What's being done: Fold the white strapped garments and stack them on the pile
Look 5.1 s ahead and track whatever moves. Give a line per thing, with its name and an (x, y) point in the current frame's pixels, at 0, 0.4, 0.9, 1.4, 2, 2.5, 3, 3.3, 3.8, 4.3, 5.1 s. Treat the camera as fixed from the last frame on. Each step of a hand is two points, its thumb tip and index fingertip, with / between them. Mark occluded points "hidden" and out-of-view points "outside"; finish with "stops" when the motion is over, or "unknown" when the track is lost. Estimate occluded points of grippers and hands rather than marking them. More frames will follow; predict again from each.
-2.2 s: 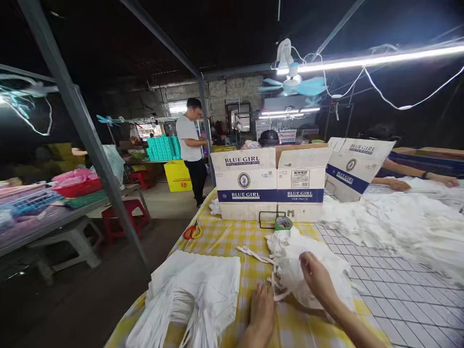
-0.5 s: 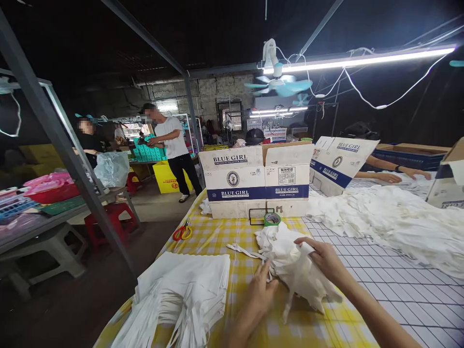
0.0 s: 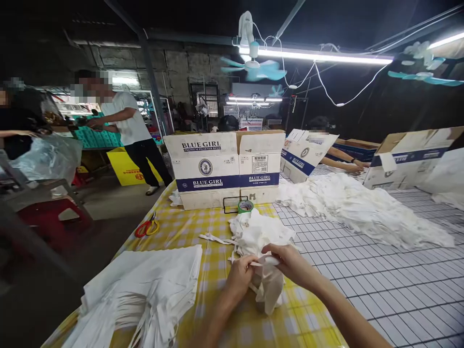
white strapped garment: (269, 280) (279, 289) (275, 274) (267, 274) (273, 276) (273, 316) (249, 305) (251, 284) (259, 296) (244, 289) (258, 288)
crumpled bunch of white garments: (260, 234) (260, 234) (260, 234) (260, 234) (260, 234) (260, 234) (263, 242) (268, 237) (277, 245) (283, 244) (287, 244)
left hand: (256, 264)/(263, 265) (274, 273)/(274, 267) (241, 258)/(245, 260) (229, 259)/(225, 266) (209, 259)/(215, 261) (264, 327)/(266, 296) (225, 298)/(232, 288) (239, 307)/(244, 289) (249, 284)/(256, 272) (233, 276)/(237, 278) (217, 295)/(220, 303)
right hand: (277, 261)/(265, 257) (274, 262)/(261, 263) (304, 235)/(296, 231) (307, 233)/(300, 231) (308, 232)/(299, 228) (265, 287)/(248, 295) (248, 248)/(241, 227) (241, 235)/(240, 224) (278, 226)/(273, 217) (288, 253)/(279, 250) (284, 274)/(270, 271)

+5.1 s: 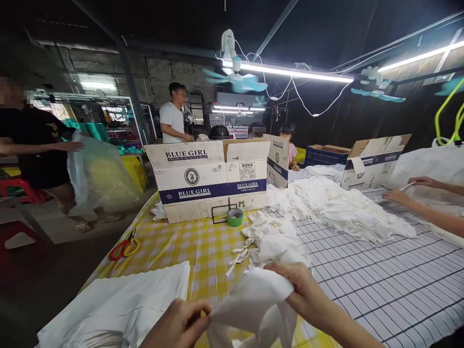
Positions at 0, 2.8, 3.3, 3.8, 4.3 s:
white strapped garment: (252, 304) (259, 337) outside outside outside
right hand: (277, 285)/(263, 284) (316, 324)/(298, 301) outside (278, 328)/(279, 333) (287, 303)/(300, 313)

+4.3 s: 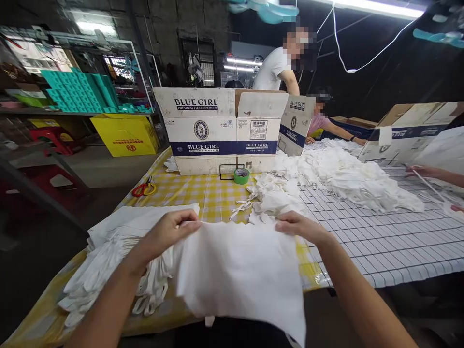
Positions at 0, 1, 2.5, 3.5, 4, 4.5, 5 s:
white strapped garment: (241, 273) (226, 276) (237, 276) (226, 254) (222, 253) (227, 253) (237, 257)
left hand: (193, 230)/(193, 240) (214, 270)/(211, 278) unknown
right hand: (280, 231)/(290, 241) (238, 215)/(231, 209) (300, 233)/(295, 233) (269, 255)/(267, 259) (256, 248)/(256, 238) (294, 248)/(287, 246) (282, 231)/(277, 220)

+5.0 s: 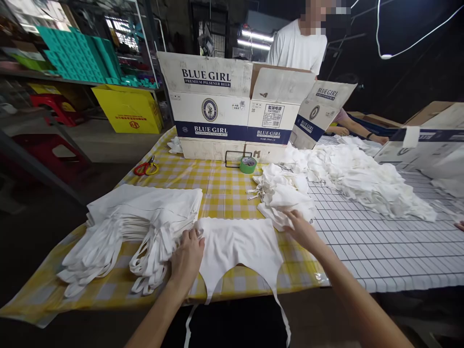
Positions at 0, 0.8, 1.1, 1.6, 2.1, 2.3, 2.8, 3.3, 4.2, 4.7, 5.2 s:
white strapped garment: (238, 246) (256, 257) (261, 249) (293, 289) (255, 299) (240, 251) (242, 240) (245, 235) stops
left hand: (203, 236)/(197, 230) (247, 243)/(249, 235) (238, 240)/(223, 206) (179, 290)/(190, 268) (158, 254)/(166, 232) (207, 231)/(208, 230) (204, 220)/(205, 218) (207, 217)/(209, 214) (220, 230)/(222, 216) (227, 234)/(230, 218) (216, 228)/(214, 216)
right hand: (287, 224)/(283, 213) (228, 223)/(231, 230) (263, 223)/(254, 224) (431, 285)/(399, 266) (380, 257)/(369, 255) (285, 232)/(291, 242) (273, 215)/(272, 216) (275, 209)/(276, 211) (275, 216)/(272, 207) (271, 188)/(262, 187) (286, 218)/(284, 216)

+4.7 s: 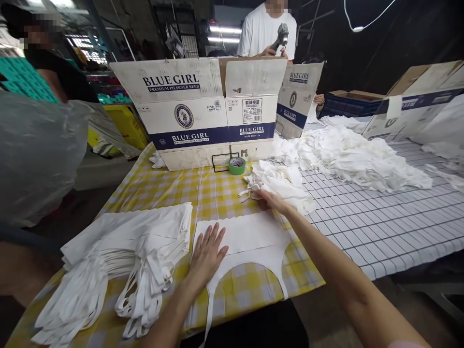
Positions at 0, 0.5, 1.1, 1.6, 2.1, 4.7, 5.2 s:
white strapped garment: (243, 242) (241, 241) (239, 242) (238, 234) (231, 231) stops
crumpled bunch of white garments: (279, 186) (279, 186) (279, 186) (279, 186) (279, 186) (191, 186) (194, 187)
left hand: (224, 247)/(225, 229) (210, 245)/(207, 231) (200, 242)/(197, 248) (198, 241)/(194, 235) (212, 232)/(214, 220) unknown
right hand: (261, 190)/(253, 189) (283, 218)/(281, 216) (272, 209)/(273, 204) (270, 203)/(268, 199) (265, 211)/(259, 203) (191, 174)/(193, 169) (199, 179)/(201, 174)

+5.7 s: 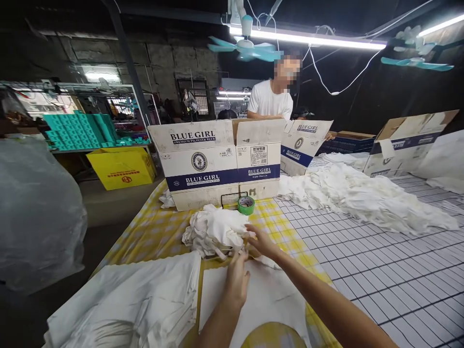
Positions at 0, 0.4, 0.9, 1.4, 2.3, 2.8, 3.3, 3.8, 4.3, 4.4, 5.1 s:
white strapped garment: (255, 295) (255, 295) (255, 295) (255, 295) (251, 300) (253, 298) (255, 301) (252, 297) (246, 294) stops
right hand: (248, 237)/(244, 226) (253, 244)/(253, 246) (278, 254)/(275, 247) outside outside outside (321, 309)/(332, 329) (316, 303)/(307, 307) (292, 288)/(294, 294) (291, 289)/(292, 293) (289, 285)/(281, 286)

